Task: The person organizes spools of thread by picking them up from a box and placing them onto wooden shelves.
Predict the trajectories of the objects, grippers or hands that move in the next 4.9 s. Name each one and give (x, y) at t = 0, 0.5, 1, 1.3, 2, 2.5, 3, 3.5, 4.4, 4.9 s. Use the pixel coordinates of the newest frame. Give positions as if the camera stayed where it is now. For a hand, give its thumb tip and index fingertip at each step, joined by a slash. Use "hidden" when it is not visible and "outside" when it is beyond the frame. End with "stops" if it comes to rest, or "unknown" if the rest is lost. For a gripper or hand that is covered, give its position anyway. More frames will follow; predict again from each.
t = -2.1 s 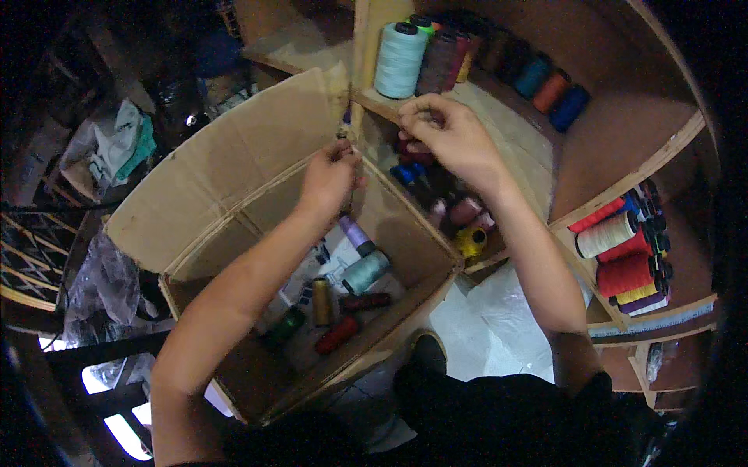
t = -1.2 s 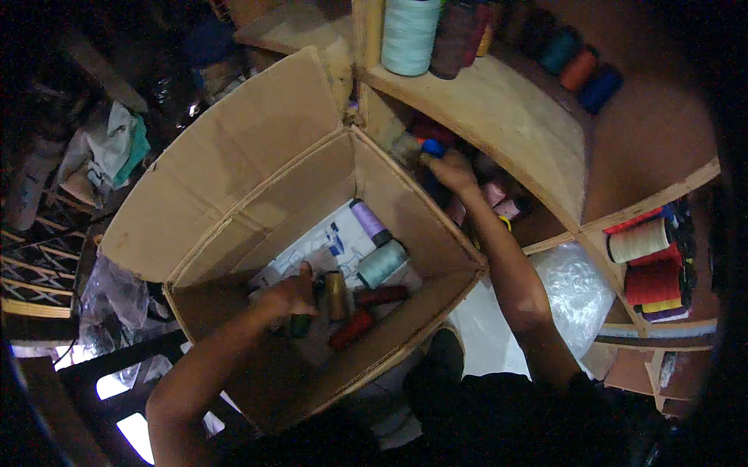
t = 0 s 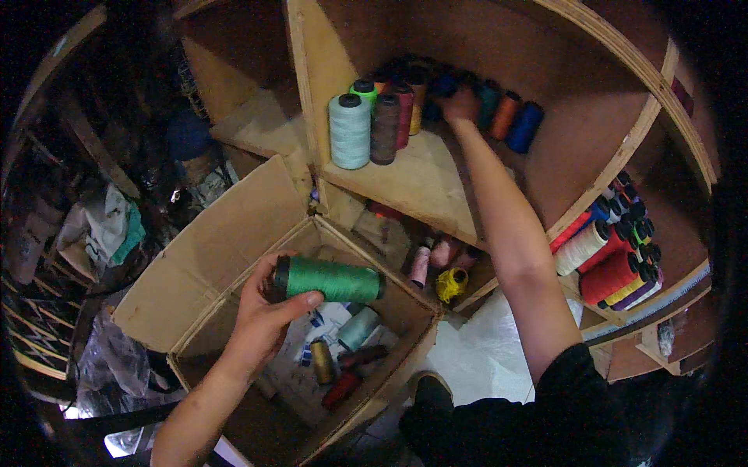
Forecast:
green thread spool: (330, 281) (313, 250) (291, 237) (289, 251) (280, 221) (283, 210) (301, 216) (300, 233) (291, 195) (289, 191)
left hand: (319, 295)/(302, 259) (310, 270)/(291, 240) (318, 261)/(271, 212) (316, 272)/(265, 217) (303, 248)/(258, 212) (269, 225)/(273, 205) (302, 232)/(279, 214) (318, 255)/(276, 226) (228, 215)/(285, 207) (223, 209)/(285, 202)
right hand: (432, 94)/(455, 80) (434, 102)/(447, 85) (357, 198)/(349, 176) (363, 204)/(352, 168) (371, 245)/(383, 236) (315, 247)/(321, 230) (342, 221)/(344, 209) (350, 168)/(341, 177) (315, 213)/(314, 199) (328, 211)/(332, 194)

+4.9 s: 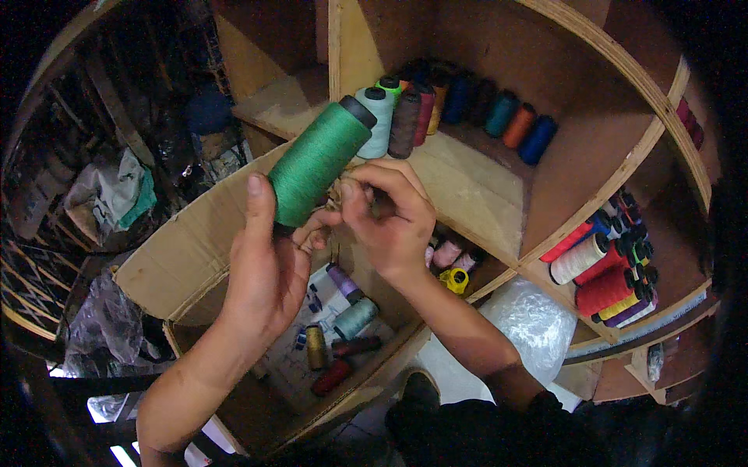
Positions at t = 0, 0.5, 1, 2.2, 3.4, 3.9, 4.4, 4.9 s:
green thread spool: (319, 162) (318, 171) (317, 180) (481, 101) (474, 110) stops
gold thread spool: (317, 347) (317, 347) (317, 347) (315, 338) (329, 246) (491, 89) (500, 118) (496, 123)
light blue thread spool: (355, 319) (355, 319) (355, 319) (355, 319) (355, 319) (355, 319) (358, 300) (334, 257)
left hand: (248, 175)/(306, 178) (262, 180)/(308, 184) (298, 199)/(292, 187) (322, 359)/(338, 355) (316, 258)/(316, 227) (351, 305)/(349, 288) (358, 319)/(349, 284) (339, 260)/(337, 233)
right hand: (346, 192)/(353, 175) (344, 186)/(354, 171) (357, 183)/(339, 179) (461, 103)/(491, 96) (353, 264)/(349, 221) (534, 75)/(536, 67) (505, 101)/(529, 106) (497, 110)/(510, 102)

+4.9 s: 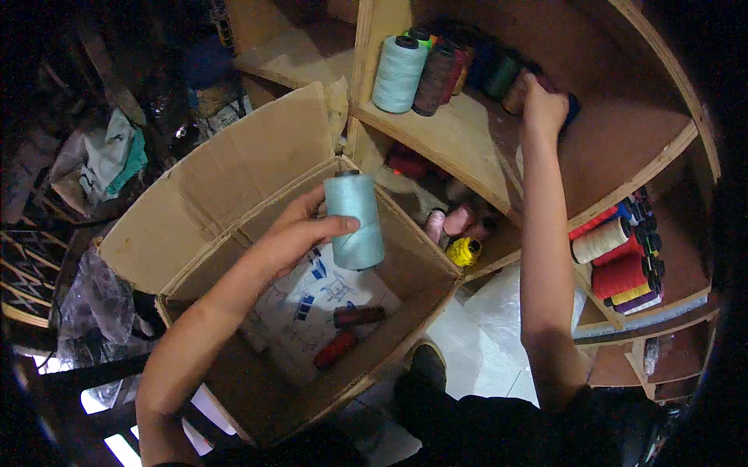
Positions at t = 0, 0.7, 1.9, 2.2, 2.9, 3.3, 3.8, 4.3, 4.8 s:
light blue thread spool: (354, 221) (336, 192) (350, 176) (443, 165) (527, 111) (527, 111) (538, 105) stops
lavender thread spool: (351, 250) (351, 250) (351, 250) (351, 250) (345, 244) (335, 246) (368, 216) (544, 108) (547, 129)
left hand: (355, 224)/(349, 195) (346, 192)/(327, 162) (368, 198)/(337, 126) (416, 211)/(394, 107) (344, 264)/(351, 255) (355, 270)/(361, 261) (332, 236)/(338, 188) (379, 232)/(392, 175) (303, 261)/(312, 240)
right hand: (520, 79)/(533, 73) (383, 200)/(387, 185) (484, 183)/(481, 150) (466, 147)/(480, 113) (520, 75)/(537, 65) (533, 73)/(542, 72) (410, 142)/(410, 127) (541, 72)/(558, 69) (549, 136)/(560, 128)

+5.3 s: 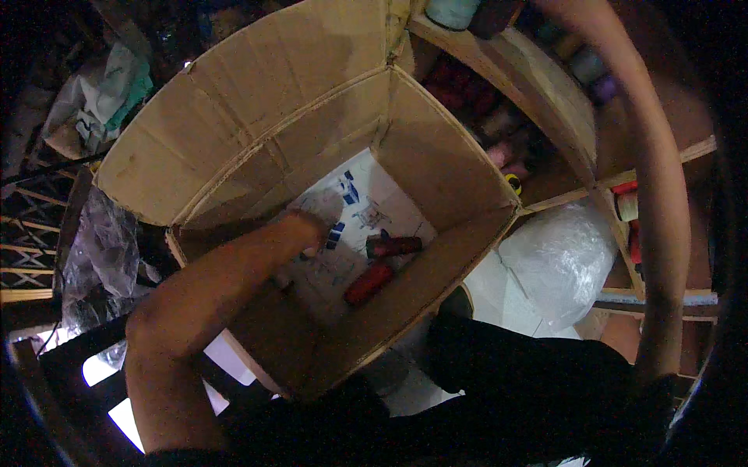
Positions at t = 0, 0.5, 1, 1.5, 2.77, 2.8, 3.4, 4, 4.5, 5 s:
maroon thread spool: (394, 246) (388, 250) (350, 200) (551, 30) (521, 6) (523, 5) stops
red thread spool: (368, 284) (368, 284) (368, 284) (367, 288) (404, 158) (407, 157) (429, 54) (564, 18) (537, 19) (548, 20)
white thread spool: (282, 278) (320, 265) (358, 252) (396, 255) (408, 106) (413, 104) outside (449, 2) (470, 25) (540, 17)
left hand: (307, 242)/(312, 231) (289, 278)/(292, 268) (336, 271)/(341, 258) (383, 280)/(386, 252) (393, 167)/(371, 128) (396, 166)/(374, 127) (419, 56)/(382, 39) (412, 61)/(367, 28) (418, 89)/(375, 46) (453, 67)/(395, 23)
right hand: outside (395, 246)/(388, 238) (367, 210)/(367, 187) (591, 36)/outside (515, 23)/(526, 21) (516, 22)/(527, 21) (435, 111)/(426, 54) (569, 12)/(582, 9) (535, 17)/(564, 18) (444, 111)/(431, 72)

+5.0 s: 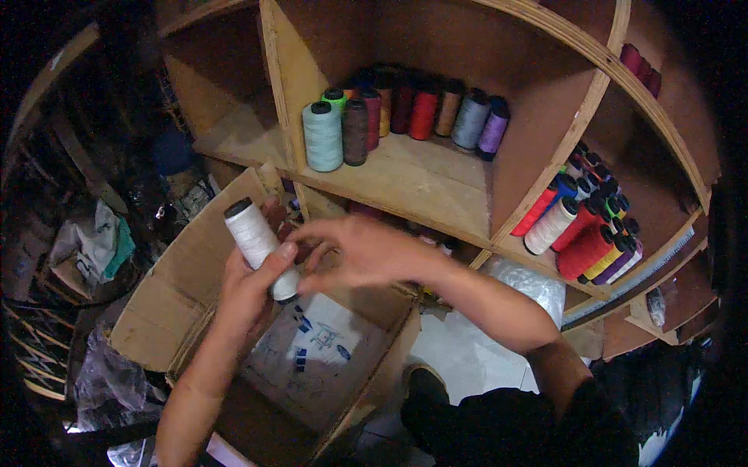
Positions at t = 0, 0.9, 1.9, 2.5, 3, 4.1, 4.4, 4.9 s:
white thread spool: (262, 250) (449, 111) (441, 114) stops
open brown cardboard box: (298, 350) (298, 350) (308, 349) (309, 347) (305, 352) (296, 329) (289, 332) (179, 388)
left hand: (290, 248)/(269, 209) (244, 267)/(241, 236) (222, 317)/(226, 288) (219, 316)/(226, 288) (204, 316)/(203, 292) (263, 413)/(246, 412) (254, 438)/(242, 432) unknown
right hand: (300, 273)/(302, 236) (434, 133)/(449, 132) (450, 328)/(448, 321) unknown

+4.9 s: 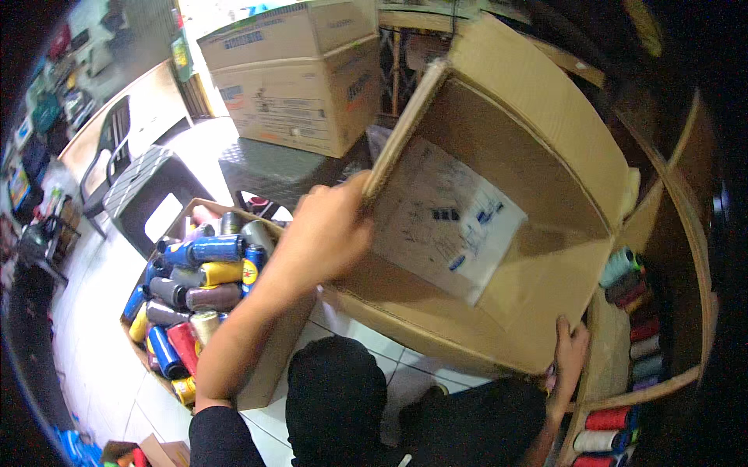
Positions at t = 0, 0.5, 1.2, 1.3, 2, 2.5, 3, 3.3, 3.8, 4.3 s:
open brown cardboard box: (467, 222) (461, 230) (467, 222) (483, 220) (504, 185) (471, 160) (488, 123) (325, 54) (271, 88) (252, 95)
printed Lion cardboard box: (298, 84) (298, 76) (265, 44) (265, 19) (375, 21) (494, 55) hidden hidden hidden hidden
left hand: (368, 216)/(373, 189) (340, 28)/outside outside outside unknown
right hand: (560, 322)/(565, 318) (564, 318)/(565, 298) (566, 291)/(563, 273) (576, 285)/(573, 266) (627, 199)/(614, 171) (645, 136)/(624, 125) (653, 91)/(646, 93) outside outside outside/(298, 6)

